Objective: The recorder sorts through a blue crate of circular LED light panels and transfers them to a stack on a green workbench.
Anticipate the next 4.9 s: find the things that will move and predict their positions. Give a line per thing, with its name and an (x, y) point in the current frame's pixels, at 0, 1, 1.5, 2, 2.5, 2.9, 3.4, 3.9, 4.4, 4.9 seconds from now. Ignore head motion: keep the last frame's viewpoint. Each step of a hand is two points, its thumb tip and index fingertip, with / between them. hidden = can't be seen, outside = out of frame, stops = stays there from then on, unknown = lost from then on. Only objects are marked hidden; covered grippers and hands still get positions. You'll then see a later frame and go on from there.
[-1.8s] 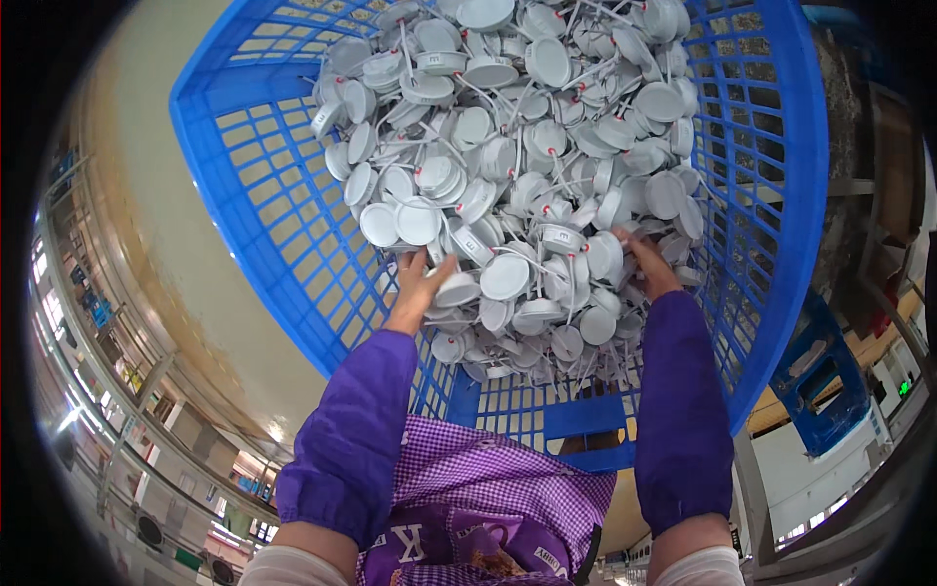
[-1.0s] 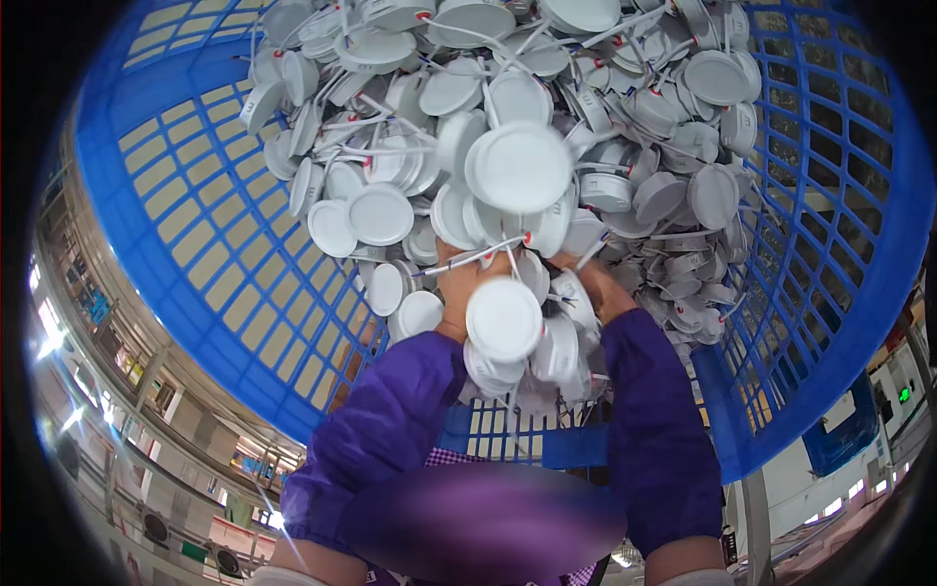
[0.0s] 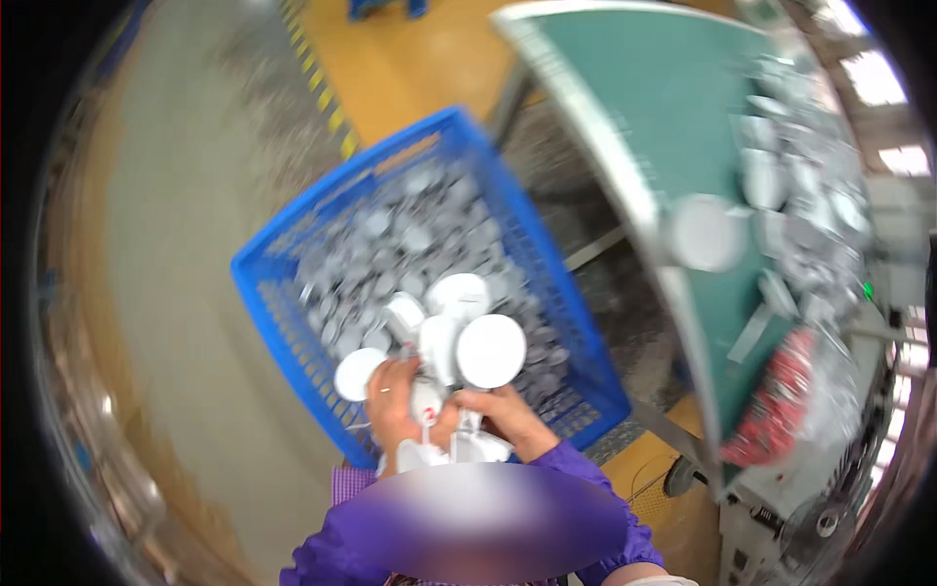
bunch of white round LED panels: (436, 366) (872, 198) hidden hidden hidden hidden hidden hidden hidden hidden
bunch of white round LED panels: hidden hidden hidden (472, 406) (465, 400) (457, 393) (452, 398) (441, 415) (511, 386) (875, 205)
left hand: (448, 400)/(409, 363) (862, 177)/(866, 161) (376, 316)/(367, 304) (416, 416)/(399, 418) (458, 402)/(434, 393) (447, 385)/(435, 388) (453, 404)/(450, 394) (445, 413)/(441, 402) (511, 420)/(519, 369) (889, 199)/(865, 164)
right hand: (451, 396)/(451, 367) (883, 170)/(896, 177) (520, 324)/(524, 309) (562, 380)/(569, 385) (511, 396)/(517, 393) (480, 391)/(490, 392) (462, 396)/(462, 393) (461, 412)/(461, 401) (570, 401)/(565, 352) (902, 186)/(877, 178)

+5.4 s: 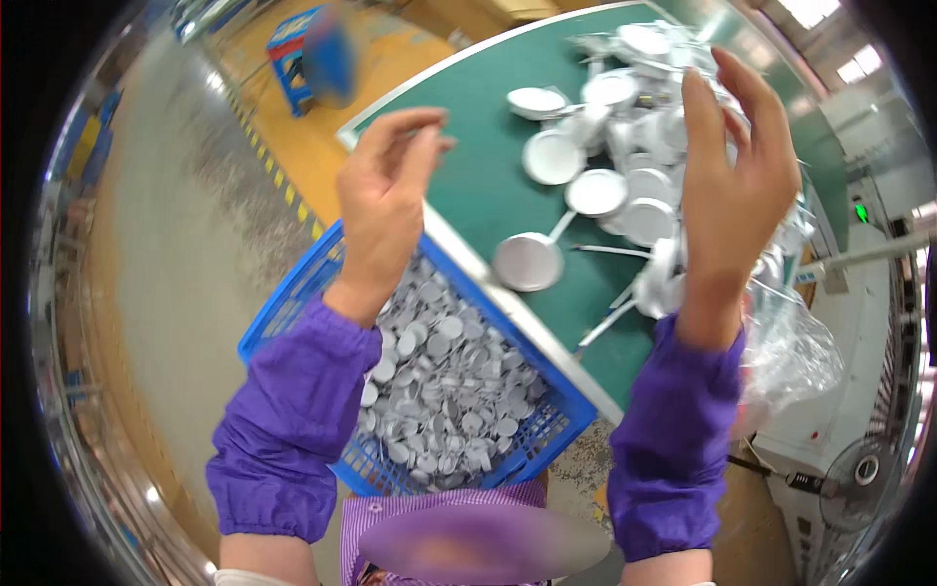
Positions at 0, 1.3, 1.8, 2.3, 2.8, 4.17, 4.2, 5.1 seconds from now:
bunch of white round LED panels: hidden (372, 312) (380, 324) (396, 339) (393, 368) (698, 125) (698, 125) hidden
left hand: (431, 139)/(438, 121) (339, 306)/(322, 301) (345, 301)/(351, 301) (361, 311)/(357, 306) (385, 351)/(375, 344) (678, 159)/(676, 137) (673, 159)/(671, 136) (355, 383)/(326, 387)
right hand: (692, 91)/(720, 67) (379, 271)/(402, 267) (384, 279)/(393, 276) (392, 314)/(389, 303) (389, 363)/(390, 350) (764, 72)/(792, 61) (763, 69)/(790, 55) (443, 353)/(467, 357)

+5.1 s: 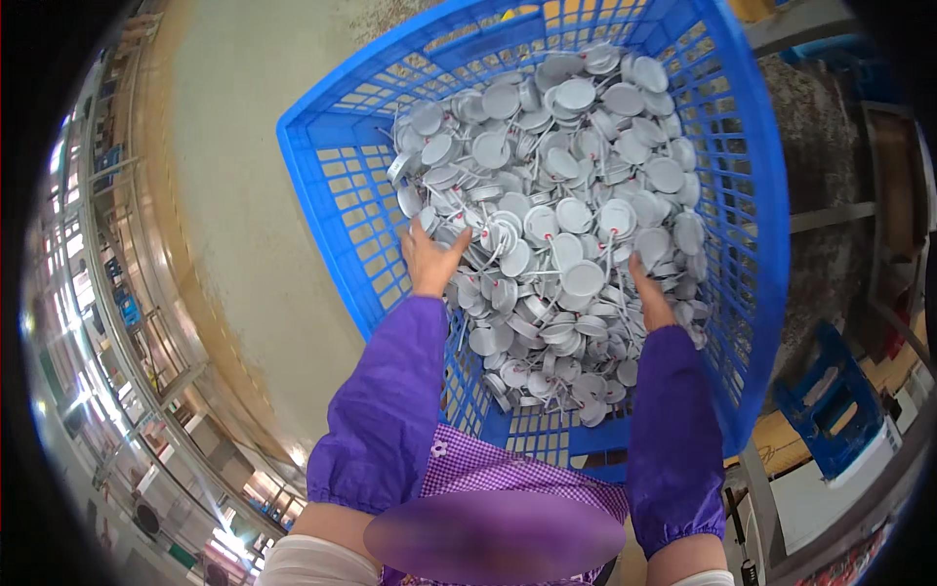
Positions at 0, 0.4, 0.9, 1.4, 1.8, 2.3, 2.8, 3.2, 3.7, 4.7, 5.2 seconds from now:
bunch of white round LED panels: (539, 246) (515, 248) (512, 254) (526, 263) (516, 280) (520, 346) hidden hidden hidden hidden hidden
left hand: (463, 235)/(407, 218) (467, 212)/(426, 174) (472, 234)/(449, 191) (508, 238)/(498, 219) (525, 275)/(521, 256) (511, 366)/(516, 341) unknown
right hand: (622, 257)/(633, 269) (583, 250)/(579, 264) (573, 261)/(565, 269) (551, 255)/(539, 258) (533, 279)/(523, 276) (537, 355)/(516, 344) unknown

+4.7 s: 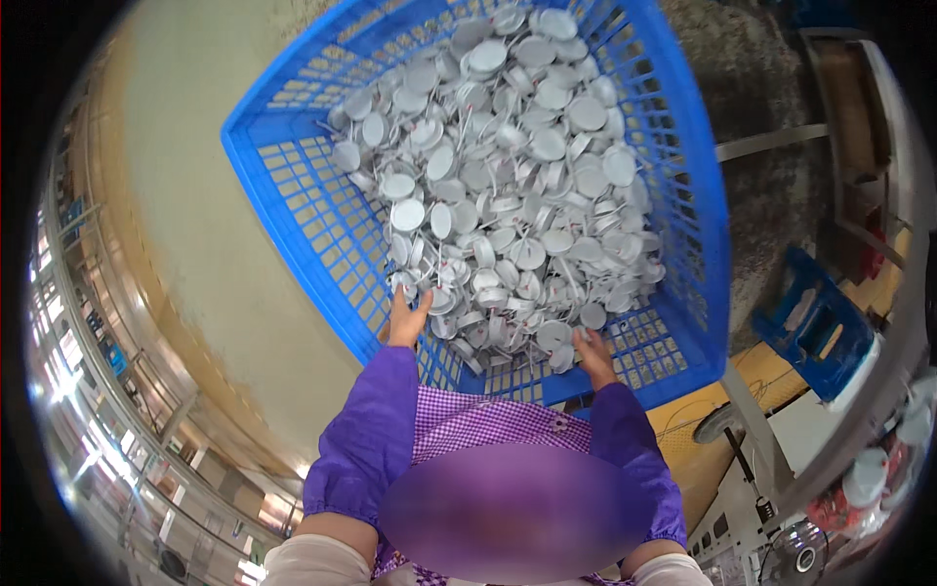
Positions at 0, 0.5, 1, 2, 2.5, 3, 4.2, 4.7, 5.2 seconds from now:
bunch of white round LED panels: (498, 300) (488, 287) (486, 290) (489, 316) (510, 392) hidden hidden hidden hidden
left hand: (437, 292)/(407, 285) (471, 273)/(429, 240) (477, 277)/(450, 243) (491, 309)/(468, 272) (520, 396)/(474, 321) unknown
right hand: (576, 333)/(587, 328) (541, 280)/(539, 288) (526, 286)/(509, 292) (519, 317)/(506, 316) (573, 379)/(534, 351) unknown

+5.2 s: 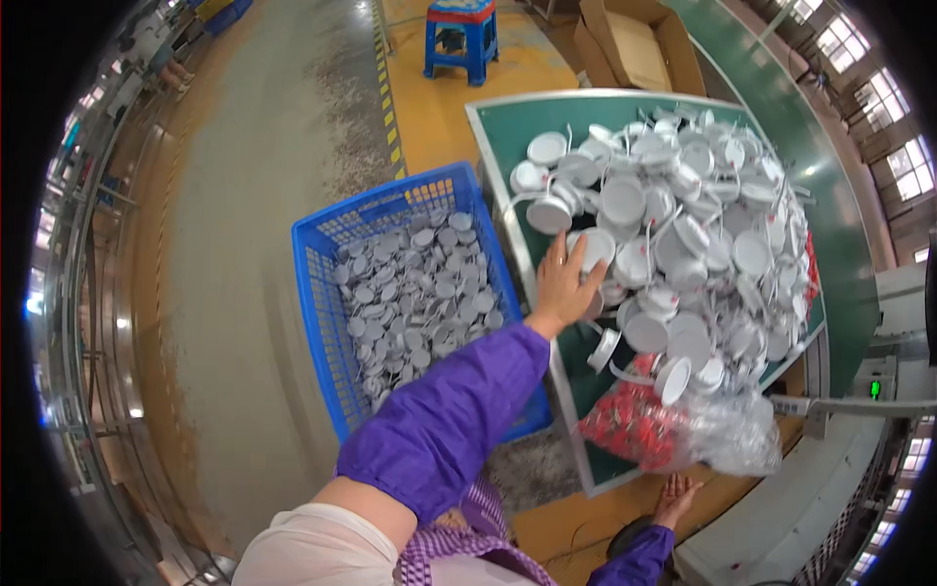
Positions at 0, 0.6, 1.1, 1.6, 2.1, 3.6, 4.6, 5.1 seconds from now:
white round LED panel: hidden (527, 146) (527, 146) (527, 146) (527, 146) (527, 146) (451, 97) (508, 87)
left hand: (602, 265)/(581, 233) (300, 359)/(307, 355) (217, 442)/(214, 436) (191, 328)/(194, 333) (200, 226)/(200, 233) (423, 99)/(427, 100) (453, 83)/(448, 90) (544, 49)/(529, 57)
right hand: (702, 482)/(689, 474) (494, 556)/(495, 555) (348, 446)/(359, 445) (346, 349)/(353, 353) (287, 276)/(289, 283) (493, 136)/(495, 142) (460, 81)/(455, 86) (499, 42)/(491, 41)

